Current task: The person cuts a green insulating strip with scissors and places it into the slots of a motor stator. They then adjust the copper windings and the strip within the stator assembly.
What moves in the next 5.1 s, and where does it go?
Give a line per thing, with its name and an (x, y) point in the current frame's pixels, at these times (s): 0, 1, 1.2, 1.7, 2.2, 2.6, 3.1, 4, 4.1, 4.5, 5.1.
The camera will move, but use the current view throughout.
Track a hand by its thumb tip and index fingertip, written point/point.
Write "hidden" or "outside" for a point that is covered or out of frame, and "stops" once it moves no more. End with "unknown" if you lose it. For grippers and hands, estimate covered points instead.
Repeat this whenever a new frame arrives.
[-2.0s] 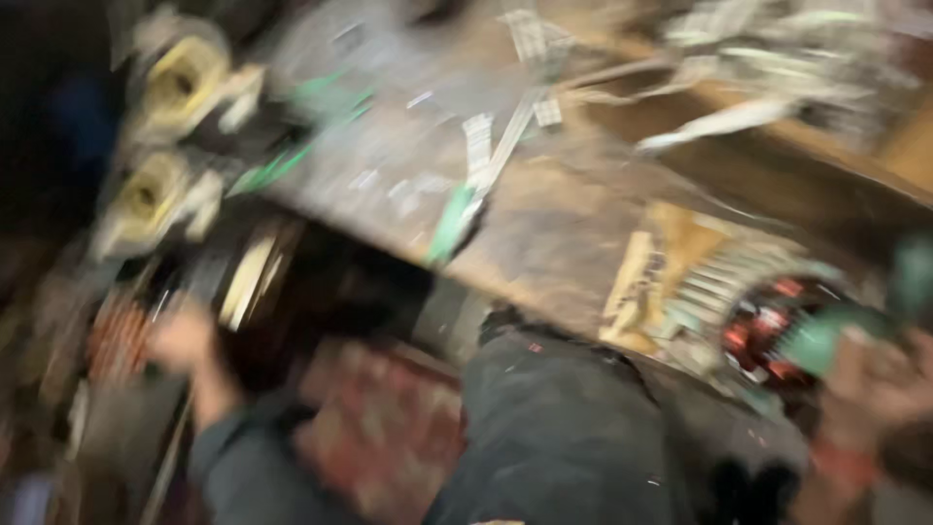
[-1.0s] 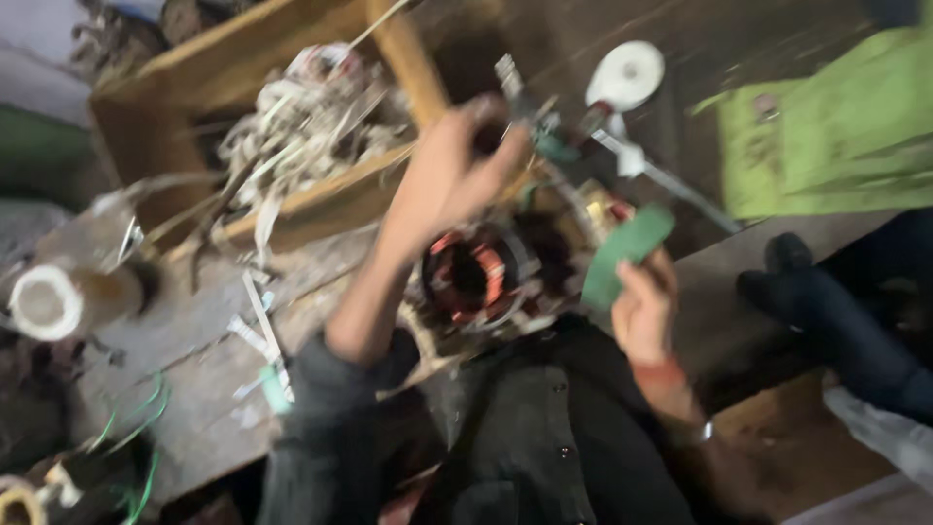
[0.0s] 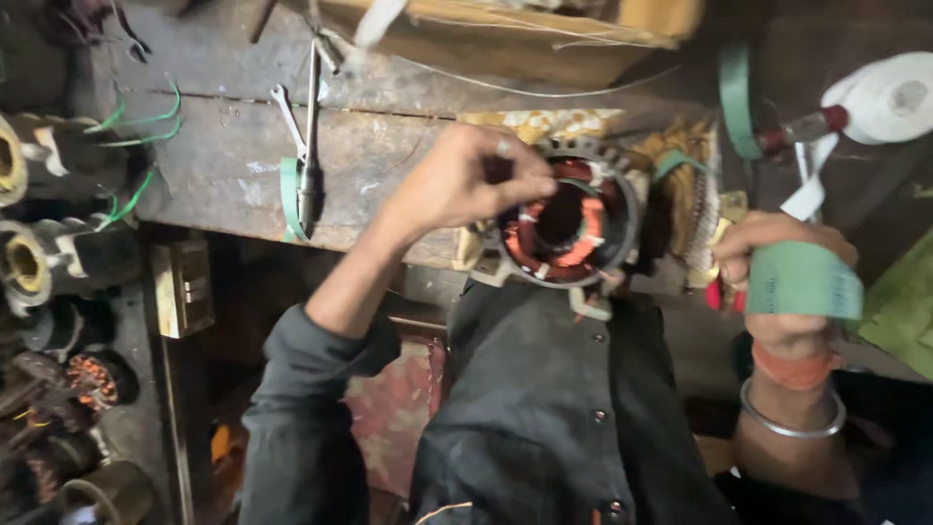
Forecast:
green insulating paper strips with blue print: (802, 281) (691, 240) (665, 228) (609, 239) (627, 253) (598, 214) (630, 218) (655, 246) (653, 248) (643, 215) (615, 170)
left hand: (541, 188)/(539, 173) (566, 176)/(559, 169) (542, 192)/(559, 159) (571, 206)/(599, 173) (642, 189)/(638, 202) (609, 137)/(616, 161) (618, 156)/(659, 189) (645, 234)/(662, 213) (646, 246)/(661, 217) (638, 200)/(647, 188) (600, 112)/(654, 144)
right hand: (774, 244)/(728, 250) (714, 246)/(753, 226) (686, 213)/(711, 189) (662, 229)/(661, 204) (644, 257)/(660, 228) (756, 261)/(727, 287) (641, 270)/(619, 246) (694, 239)/(714, 219) (699, 232)/(710, 219) (669, 244)/(699, 211) (611, 246)/(627, 227)

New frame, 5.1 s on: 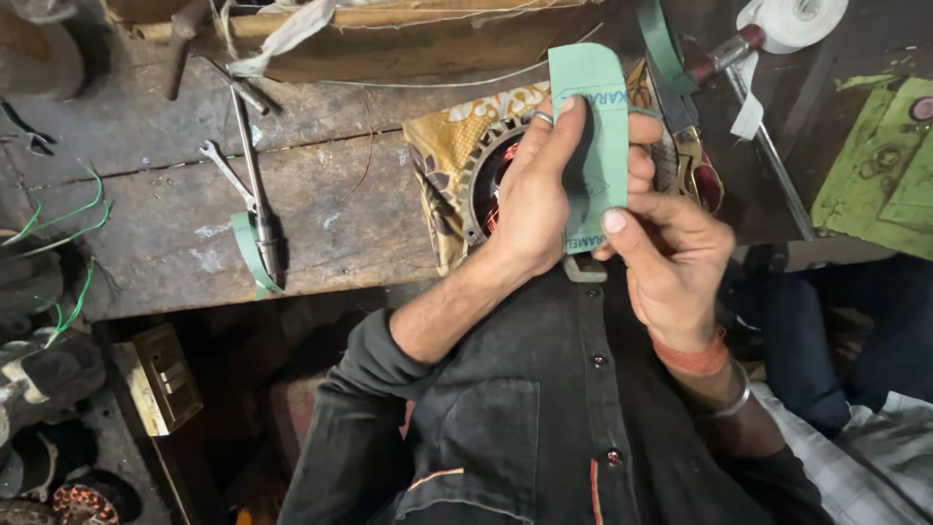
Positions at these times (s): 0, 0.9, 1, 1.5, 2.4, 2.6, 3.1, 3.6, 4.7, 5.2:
green insulating paper strips with blue print: (595, 149) (607, 133) (603, 140) (580, 147) (589, 120) (586, 112) (650, 72) (761, 29) (753, 29) (760, 52)
large brass-handled scissors: (685, 150) (685, 150) (685, 150) (685, 150) (685, 150) (685, 150) (663, 181) (642, 264) (637, 252) (642, 254)
left hand: (567, 99)/(626, 114) (582, 103)/(646, 124) (575, 98)/(643, 112) (536, 94)/(637, 95) (575, 97)/(576, 104) (574, 87)/(579, 92) (636, 49)/(638, 43) (753, 4)/(718, 12) (735, 25)/(697, 23) (726, 50)/(700, 39)
right hand: (613, 221)/(622, 198) (612, 215)/(620, 195) (612, 216)/(621, 192) (598, 217)/(609, 193) (640, 222)/(644, 215) (709, 186)/(731, 166) (649, 217)/(668, 238) (599, 309)/(609, 295) (592, 276)/(611, 289) (594, 271)/(613, 280)

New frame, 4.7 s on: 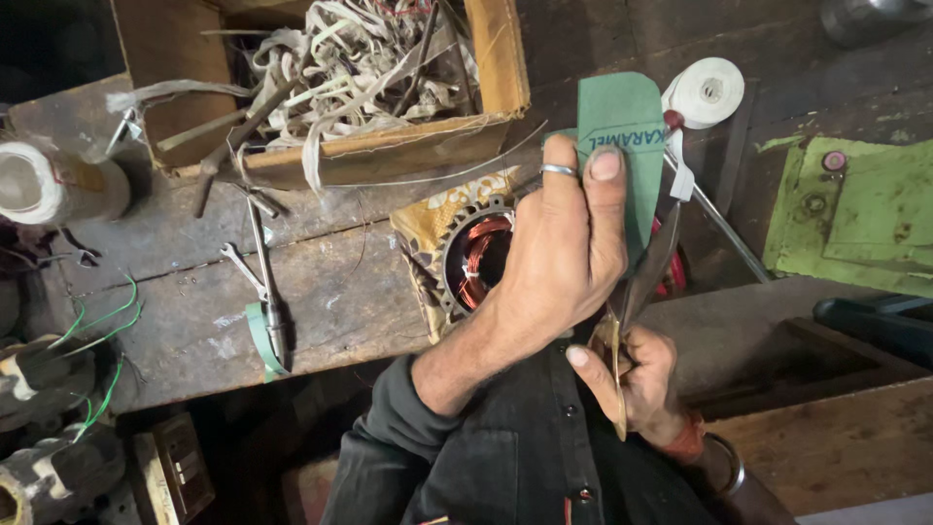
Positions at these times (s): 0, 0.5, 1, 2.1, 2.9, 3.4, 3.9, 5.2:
green insulating paper strips with blue print: (631, 168) (645, 180) (639, 195) (641, 224) (630, 235) (608, 209) (590, 201) (623, 242)
large brass-handled scissors: (614, 330) (618, 331) (619, 318) (627, 300) (634, 280) (664, 256) (665, 236) (645, 301)
left hand: (614, 168)/(594, 164) (617, 182)/(601, 172) (616, 193)/(601, 183) (622, 220)/(605, 212) (621, 232)/(606, 227) (602, 201)/(598, 196) (581, 198)/(583, 201) (611, 248)/(606, 251)
right hand: (576, 355)/(598, 366) (577, 350)/(597, 356) (580, 343)/(598, 350) (581, 323)/(597, 320) (594, 307)/(607, 309) (627, 289)/(621, 291) (614, 295)/(607, 243) (621, 316)/(629, 319)

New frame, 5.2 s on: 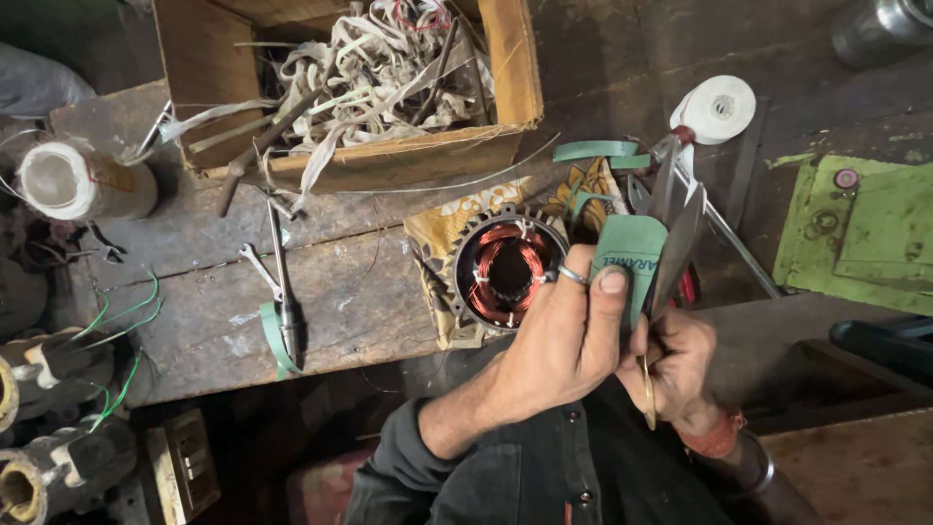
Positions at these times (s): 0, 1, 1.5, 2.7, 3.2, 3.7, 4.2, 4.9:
green insulating paper strips with blue print: (631, 270) (632, 273) (620, 271) (550, 240) (525, 246) (527, 259) (531, 259) (522, 267)
large brass-handled scissors: (649, 321) (663, 320) (685, 325) (664, 250) (633, 353) (632, 354) (651, 363) (634, 361)
left hand: (619, 277)/(613, 277) (623, 287)/(615, 292) (608, 278)/(613, 282) (596, 285)/(604, 281) (588, 277)/(594, 273) (589, 286)/(596, 279) (594, 297)/(595, 290) (588, 291)/(588, 282)
right hand: (624, 336)/(632, 339) (633, 342)/(638, 347) (656, 354)/(683, 356) (613, 301)/(613, 308) (605, 395)/(614, 384) (600, 386)/(615, 387) (614, 379)/(644, 383) (606, 396)/(619, 393)

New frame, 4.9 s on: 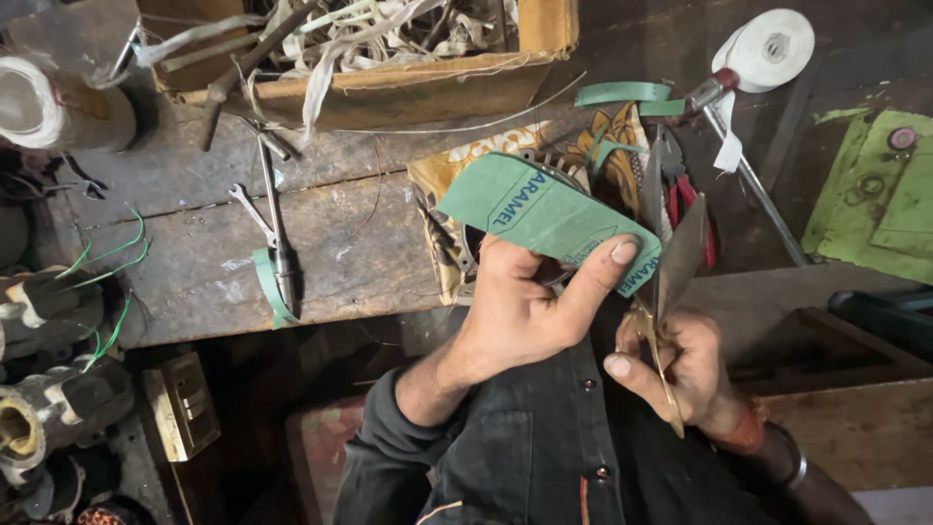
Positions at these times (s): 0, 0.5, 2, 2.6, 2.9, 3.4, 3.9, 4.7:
green insulating paper strips with blue print: (550, 219) (553, 222) (572, 225) (550, 223) (553, 224) (526, 211) (514, 219) (517, 222)
large brass-handled scissors: (650, 324) (657, 326) (667, 321) (641, 320) (646, 319) (683, 281) (620, 319) (614, 312)
left hand: (625, 251)/(626, 240) (628, 255)/(631, 251) (632, 274)/(631, 265) (622, 250)/(626, 246) (624, 250)/(629, 246) (594, 237)/(603, 230) (581, 212)/(594, 204) (590, 207)/(601, 200)
right hand: (617, 358)/(631, 355) (621, 358)/(641, 353) (630, 348)/(667, 352) (609, 364)/(625, 356) (611, 352)/(636, 352) (658, 321)/(660, 321) (594, 364)/(604, 352) (579, 337)/(600, 337)

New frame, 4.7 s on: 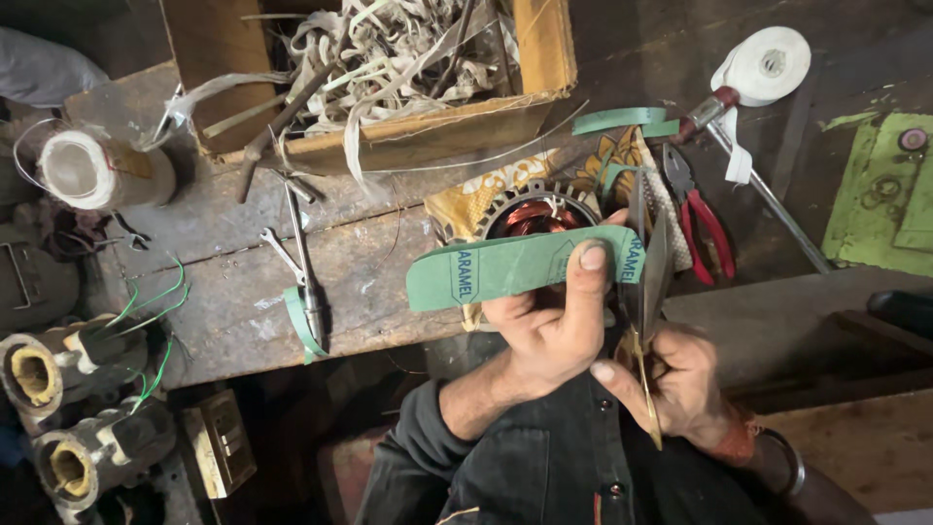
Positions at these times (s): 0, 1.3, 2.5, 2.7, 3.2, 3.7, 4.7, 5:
green insulating paper strips with blue print: (525, 265) (522, 257) (573, 333) (584, 311) (583, 306) (628, 308) (624, 312) (634, 293)
large brass-handled scissors: (637, 338) (710, 216) (688, 200) stops
left hand: (593, 247)/(604, 239) (596, 264)/(580, 250) (618, 418)/(612, 385) (620, 368)/(610, 339) (598, 306)/(607, 288) (626, 347)/(640, 324) (595, 332)/(613, 324) (600, 320)/(602, 304)
right hand: (603, 366)/(625, 365) (695, 253)/(721, 248) (600, 344)/(595, 317) (612, 343)/(610, 296) (617, 368)/(618, 322) (651, 286)/(655, 254) (685, 273)/(692, 262) (717, 268)/(726, 261)

